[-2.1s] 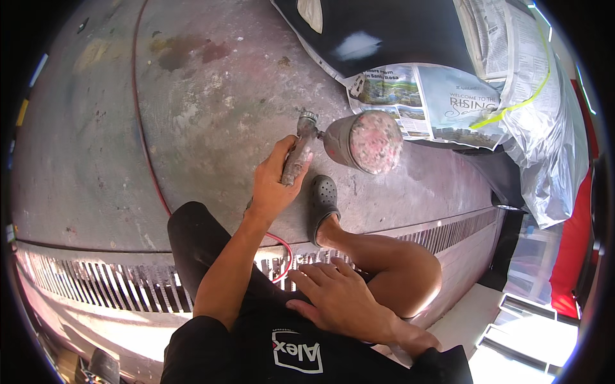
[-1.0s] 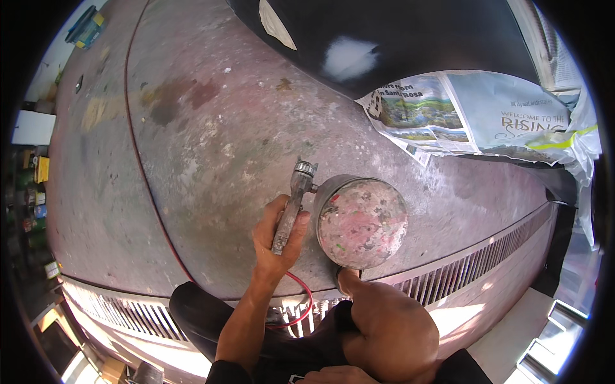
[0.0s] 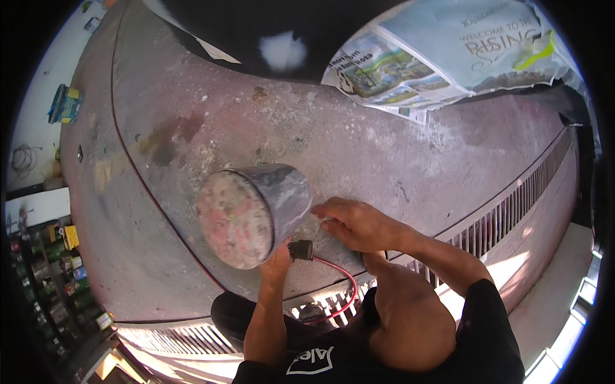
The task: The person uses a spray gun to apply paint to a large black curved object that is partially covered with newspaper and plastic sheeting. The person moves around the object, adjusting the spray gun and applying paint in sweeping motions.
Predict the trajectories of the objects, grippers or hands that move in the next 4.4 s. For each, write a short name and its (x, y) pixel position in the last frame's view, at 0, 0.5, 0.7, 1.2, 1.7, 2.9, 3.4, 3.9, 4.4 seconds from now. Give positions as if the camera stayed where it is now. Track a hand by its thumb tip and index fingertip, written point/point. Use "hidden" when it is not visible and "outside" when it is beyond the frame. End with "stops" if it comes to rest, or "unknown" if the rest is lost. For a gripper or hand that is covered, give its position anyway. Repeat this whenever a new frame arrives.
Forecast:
metal spray gun with paint cup: (264, 213) (262, 227) (282, 227) (316, 211) (291, 187) (249, 213) (321, 231) (259, 223) (289, 231)
left hand: (272, 220)/(278, 215) (267, 226)/(280, 223) (279, 238)/(278, 224) (313, 229)/(292, 210) (272, 207)/(256, 196) (254, 229)/(247, 225) (304, 230)/(287, 208) (269, 234)/(260, 227) (288, 231)/(266, 214)
right hand: (326, 225)/(315, 216) (297, 245)/(288, 249) (300, 245)/(291, 248) (310, 238)/(298, 233) (339, 229)/(343, 229) stops

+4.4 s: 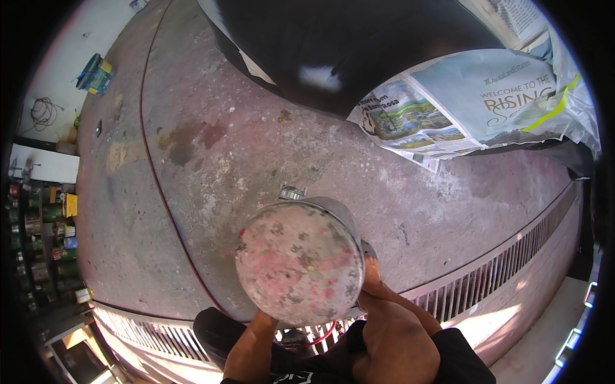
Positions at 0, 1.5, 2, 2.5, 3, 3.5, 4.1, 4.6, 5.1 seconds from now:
metal spray gun with paint cup: (300, 252) (319, 240) (214, 242) (315, 273) (323, 273) (345, 274) (343, 270) (341, 275) (227, 248)
left hand: (299, 252)/(282, 232) (281, 253)/(288, 256) (225, 245)/(247, 243) (296, 266)/(293, 256) (317, 270)/(308, 247) (333, 275)/(316, 243) (328, 268)/(305, 237) (319, 263)/(309, 244) (244, 252)/(256, 253)
right hand: (345, 258)/(349, 260) (344, 257)/(347, 259) (344, 258)/(348, 260) (338, 266)/(334, 260) (315, 282)/(303, 272) (315, 275)/(306, 263) (327, 268)/(323, 257) (351, 259)/(349, 257) (346, 258)/(345, 256)

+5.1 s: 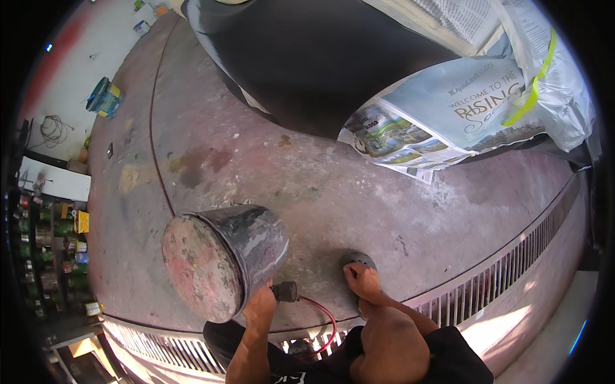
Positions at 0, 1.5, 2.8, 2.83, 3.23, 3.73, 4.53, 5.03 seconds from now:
metal spray gun with paint cup: (234, 259) (326, 296) (281, 299) (267, 293) (166, 260) (252, 308) (100, 252) (143, 302)
left hand: (249, 262)/(259, 264) (295, 274)/(298, 275) (262, 280)/(264, 282) (255, 279)/(257, 281) (175, 270)/(208, 270) (223, 276)/(238, 282) (125, 274)/(155, 244) (179, 298)/(208, 290)

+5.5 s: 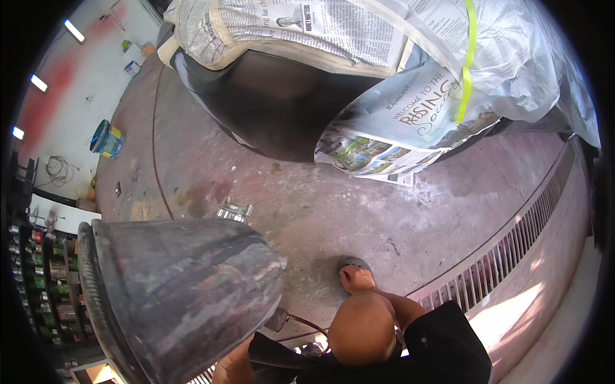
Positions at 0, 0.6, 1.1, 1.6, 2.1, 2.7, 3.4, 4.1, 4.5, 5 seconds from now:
metal spray gun with paint cup: (197, 288) (188, 238) (256, 114) (195, 128) (93, 182) (179, 263) (229, 310) hidden hidden hidden
left hand: (201, 282)/(235, 281) (208, 280)/(236, 258) (242, 199)/(262, 197) (186, 211)/(230, 207) (90, 235)/(150, 222) (191, 285)/(218, 268) (237, 319)/(238, 314) unknown
right hand: (342, 274)/(342, 272) (343, 275)/(342, 273) (341, 274)/(340, 272) (342, 273)/(341, 271) (344, 272)/(343, 270) (345, 271)/(345, 268) (304, 303)/(282, 269) unknown

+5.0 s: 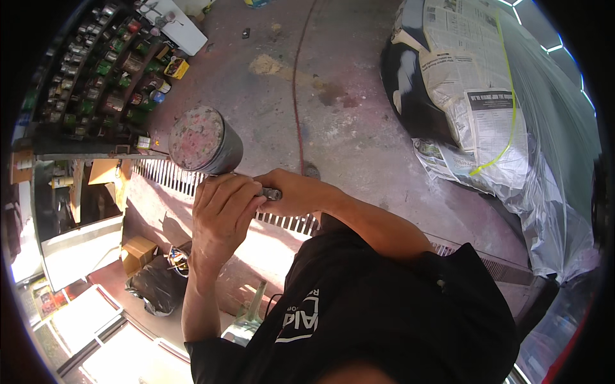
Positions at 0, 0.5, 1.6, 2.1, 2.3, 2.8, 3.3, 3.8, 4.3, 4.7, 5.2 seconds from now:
metal spray gun with paint cup: (213, 158) (182, 85) (160, 9) outside outside outside (185, 20) (310, 2) (395, 35) stops
red air hose: (296, 115) (296, 115) (245, 27) (249, 19) (261, 12) (277, 6) (283, 38) (285, 35) (310, 33) (315, 38) (314, 40)
left hand: (258, 199)/(255, 183) (211, 112)/(216, 101) (166, 69)/(174, 64) (180, 52)/(191, 47) (192, 35)/(203, 32) (221, 40)/(226, 46) (206, 42)/(206, 40) (191, 44)/(191, 43) (254, 35)/(250, 35) (264, 44)/(263, 41) (267, 39)/(265, 35)
right hand: (255, 208)/(246, 198) (209, 135)/(205, 131) (143, 32)/(153, 30) (157, 10)/(168, 9) outside outside (188, 7)/(214, 18) outside/(309, 7) (384, 25)/(372, 32) (394, 29)/(381, 34) (395, 26)/(381, 32)

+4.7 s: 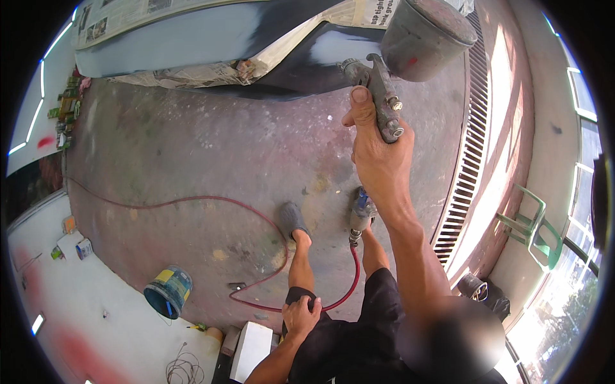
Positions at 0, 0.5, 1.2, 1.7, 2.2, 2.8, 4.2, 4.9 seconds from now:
metal spray gun with paint cup: (389, 77) (367, 75) (397, 69) (409, 68) (437, 77) (454, 94) (484, 98) (494, 97)
red air hose: (264, 219) (266, 219) (269, 218) (270, 218) (273, 218) (278, 217) (280, 214) (284, 214)
left hand: (319, 300)/(309, 301) (306, 297)/(298, 301) (304, 296)/(297, 299) (305, 296)/(298, 300) (304, 294)/(297, 298) (305, 294)/(298, 298) (310, 290)/(304, 294) (311, 288)/(306, 293)
right hand: (356, 91)/(348, 125) (339, 86)/(334, 126) (371, 70)/(360, 86) (389, 70)/(371, 90) (420, 75)/(399, 90) (436, 92)/(409, 101) (469, 96)/(444, 103) (491, 100)/(465, 106)

